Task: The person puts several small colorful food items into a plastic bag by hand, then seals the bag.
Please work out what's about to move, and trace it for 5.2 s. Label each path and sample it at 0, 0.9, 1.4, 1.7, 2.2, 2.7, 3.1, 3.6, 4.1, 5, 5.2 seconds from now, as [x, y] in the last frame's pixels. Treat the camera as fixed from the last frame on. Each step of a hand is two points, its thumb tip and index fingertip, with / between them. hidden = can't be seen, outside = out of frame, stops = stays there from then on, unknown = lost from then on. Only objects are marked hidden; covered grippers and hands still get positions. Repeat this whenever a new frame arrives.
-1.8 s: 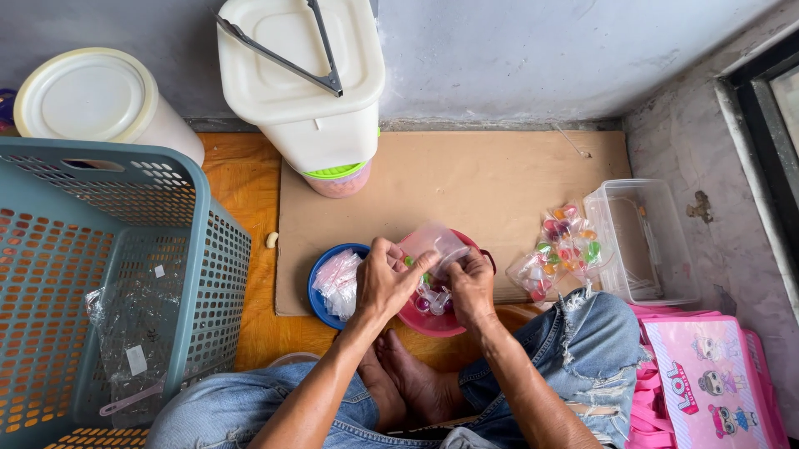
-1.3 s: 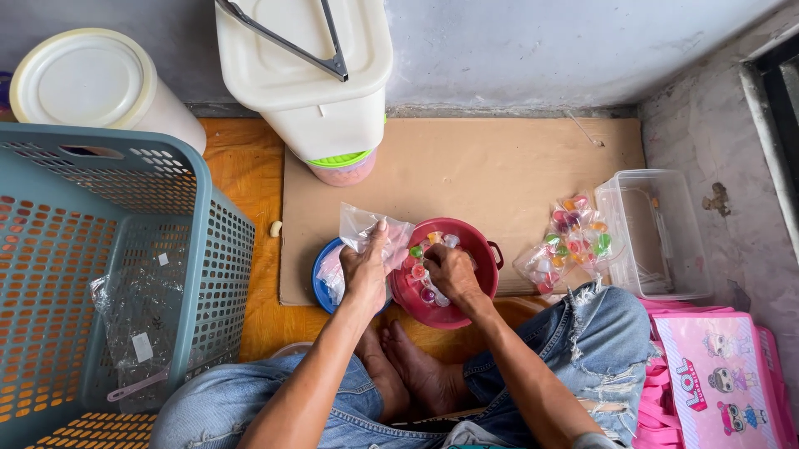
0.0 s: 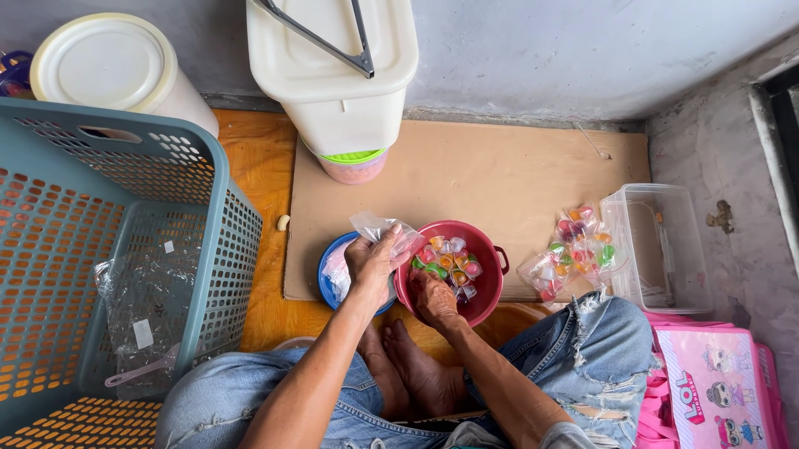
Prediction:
clear plastic zip bag: [385, 234] [389, 236] [378, 226] [378, 220] [385, 223] [399, 228] [415, 227] [417, 227] [411, 227] [387, 230] [389, 232]
pink jelly cup: hidden hidden [391, 226] [392, 221] [399, 225] [403, 225] [408, 222] [404, 221] [399, 218] [366, 221] [369, 225]
pink jelly cup: hidden hidden hidden [419, 284] [439, 238] [425, 244] [414, 237] [409, 236] [395, 232] [370, 237] [370, 241]
left hand: [398, 225]/[393, 231] [411, 231]/[406, 233] [410, 228]/[398, 224] [407, 223]/[396, 220] [414, 230]/[402, 224] [427, 236]/[414, 229] [387, 216]/[395, 211] [400, 218]/[401, 215] [411, 221]/[405, 214] [407, 225]/[375, 223] [406, 226]/[376, 226]
right hand: [417, 289]/[415, 281] [414, 263]/[421, 249] [419, 248]/[421, 251] [431, 299]/[432, 299] [451, 240]/[447, 238] [428, 239]/[428, 241] [429, 243]/[427, 241] [420, 244]/[413, 238] [425, 248]/[415, 239] [423, 268]/[421, 267] [453, 237]/[451, 237]

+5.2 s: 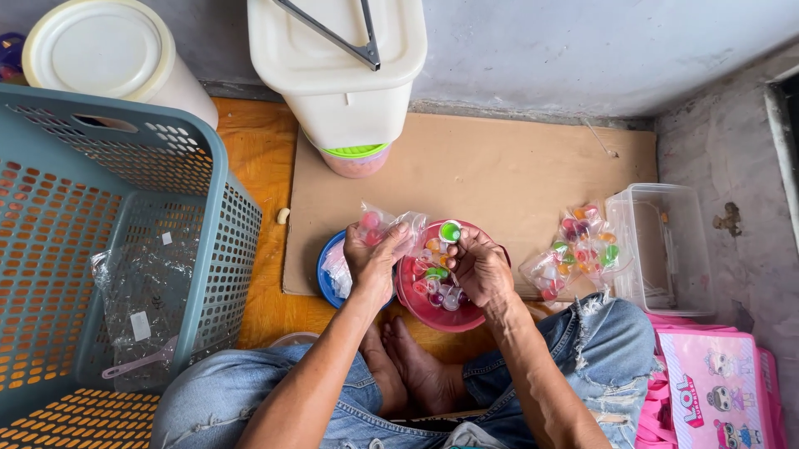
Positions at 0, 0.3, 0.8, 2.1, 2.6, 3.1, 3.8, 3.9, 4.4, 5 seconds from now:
clear plastic zip bag: [391, 228] [401, 230] [393, 226] [397, 225] [404, 228] [410, 230] [449, 261] [453, 269] [457, 270] [453, 277]
pink jelly cup: [371, 221] [382, 222] [370, 218] [377, 214] [383, 218] [391, 220] [429, 277] [432, 288] [432, 291] [428, 295]
pink jelly cup: [371, 237] [383, 239] [374, 235] [380, 232] [385, 236] [394, 238] [449, 279] [453, 290] [452, 291] [447, 296]
green jelly cup: [449, 232] [426, 232] [392, 229] [397, 223] [402, 228] [411, 230] [441, 262] [442, 275] [442, 278] [441, 281]
green jelly cup: hidden hidden hidden [438, 279] [459, 242] [429, 237] [460, 255] [461, 268] [457, 273] [458, 279]
left hand: [408, 222]/[378, 222] [423, 230]/[388, 224] [420, 225]/[378, 217] [418, 230]/[383, 220] [426, 231]/[391, 221] [438, 237]/[402, 222] [443, 239]/[434, 233] [460, 253]/[455, 252] [453, 256]/[450, 261] [456, 259]/[453, 254]
right hand: [456, 234]/[454, 234] [436, 230]/[436, 235] [428, 225]/[424, 222] [421, 310]/[430, 289] [456, 252]/[462, 251] [436, 249]/[435, 244] [471, 246]/[473, 256] [472, 261]/[475, 264] [491, 260]/[501, 257] [481, 265]/[496, 260]

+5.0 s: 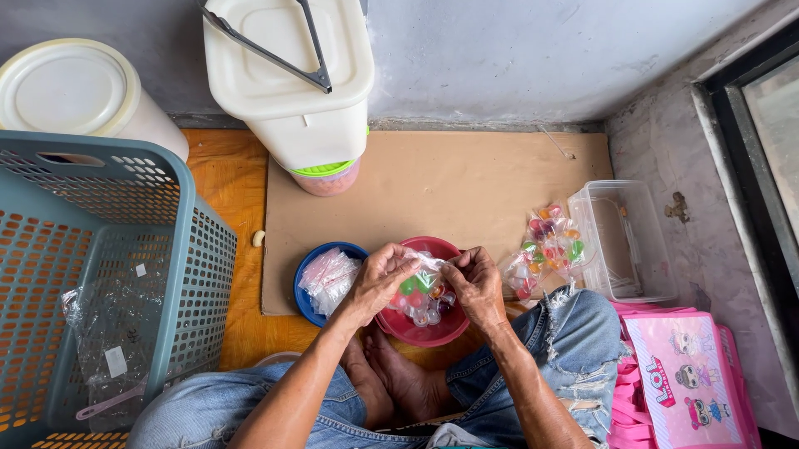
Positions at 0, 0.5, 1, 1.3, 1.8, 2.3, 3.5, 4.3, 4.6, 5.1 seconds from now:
clear plastic zip bag: [419, 281] [421, 282] [422, 284] [419, 285] [422, 285] [429, 289] [437, 278] [547, 251] [533, 232] [533, 232]
pink jelly cup: [397, 301] hidden hidden hidden hidden hidden hidden [529, 240] [523, 232] [523, 232]
green jelly cup: [408, 286] [410, 290] [411, 292] [411, 296] [410, 294] [417, 300] [427, 282] hidden hidden hidden
green jelly cup: [424, 282] [425, 285] [427, 288] [427, 291] [426, 288] [431, 294] [445, 283] [544, 240] [537, 233] [537, 233]
left hand: [419, 263]/[418, 259] [418, 264]/[420, 264] [418, 270]/[419, 271] [422, 275]/[423, 271] [418, 272]/[421, 271] [429, 284]/[429, 283] [415, 267]/[418, 268] [366, 220]/[361, 217] [329, 193]/[325, 188] [323, 193]/[322, 187]
right hand: [445, 267]/[458, 262] [439, 271]/[453, 265] [431, 273]/[446, 267] [429, 275]/[444, 269] [441, 275]/[459, 268] [443, 279]/[457, 272] [465, 267]/[489, 270] [532, 244]/[527, 269] [399, 281]/[399, 270] [350, 323]/[345, 319]

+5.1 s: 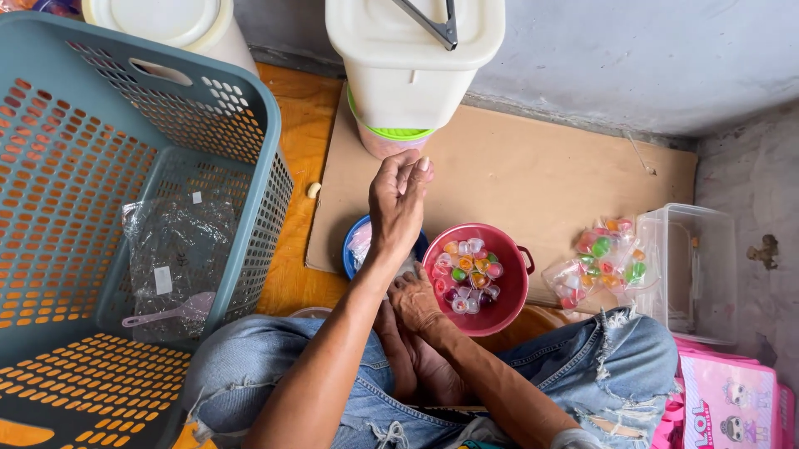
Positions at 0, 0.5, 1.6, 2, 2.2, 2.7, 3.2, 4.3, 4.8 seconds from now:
clear plastic zip bag: hidden hidden [474, 235] [471, 212] [476, 192] [423, 171] [416, 172] [436, 174] [444, 172]
left hand: [424, 163]/[417, 155] [423, 164]/[416, 157] [469, 245]/[462, 231] [468, 210]/[441, 195] [459, 177]/[448, 205] [439, 170]/[428, 163] [438, 171]/[414, 160] [439, 167]/[429, 152] [461, 186]/[442, 165]
right hand: [396, 296]/[392, 291] [393, 291]/[400, 289] [475, 228]/[479, 233] [488, 214]/[486, 214] [494, 204]/[499, 205] [462, 204]/[475, 166] [440, 215]/[464, 142] [465, 210]/[488, 161] [467, 200]/[481, 179]

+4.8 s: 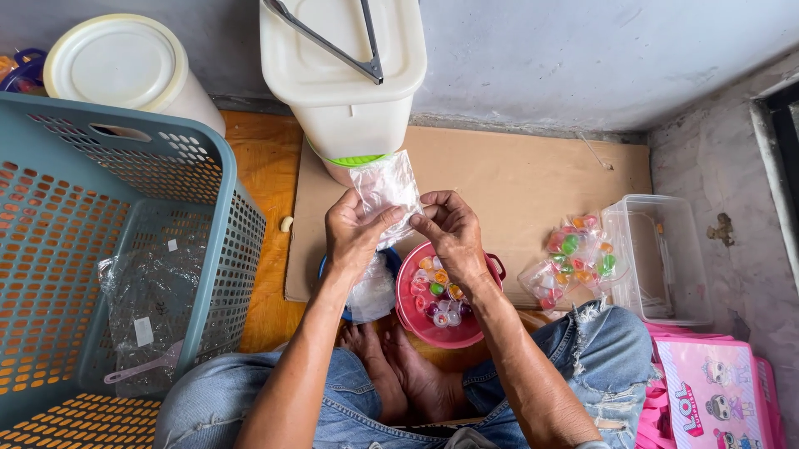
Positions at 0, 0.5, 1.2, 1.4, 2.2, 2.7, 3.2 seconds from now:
clear plastic zip bag: [386, 195] [371, 182] [385, 232] [385, 238] [384, 244] [395, 243] [383, 234]
red jelly cup: hidden hidden hidden [421, 305] [415, 257] [419, 254] [388, 232]
left hand: [402, 206]/[383, 189] [386, 202]/[373, 198] [404, 227]/[392, 227] [402, 230]/[391, 232] [405, 235]/[392, 240] [422, 240]/[403, 238] [413, 235]/[392, 229]
right hand: [411, 219]/[422, 197] [418, 236]/[432, 187] [427, 274]/[427, 272] [417, 302]/[429, 296] [416, 264]/[421, 265] [423, 258]/[437, 251] [418, 310]/[413, 300]

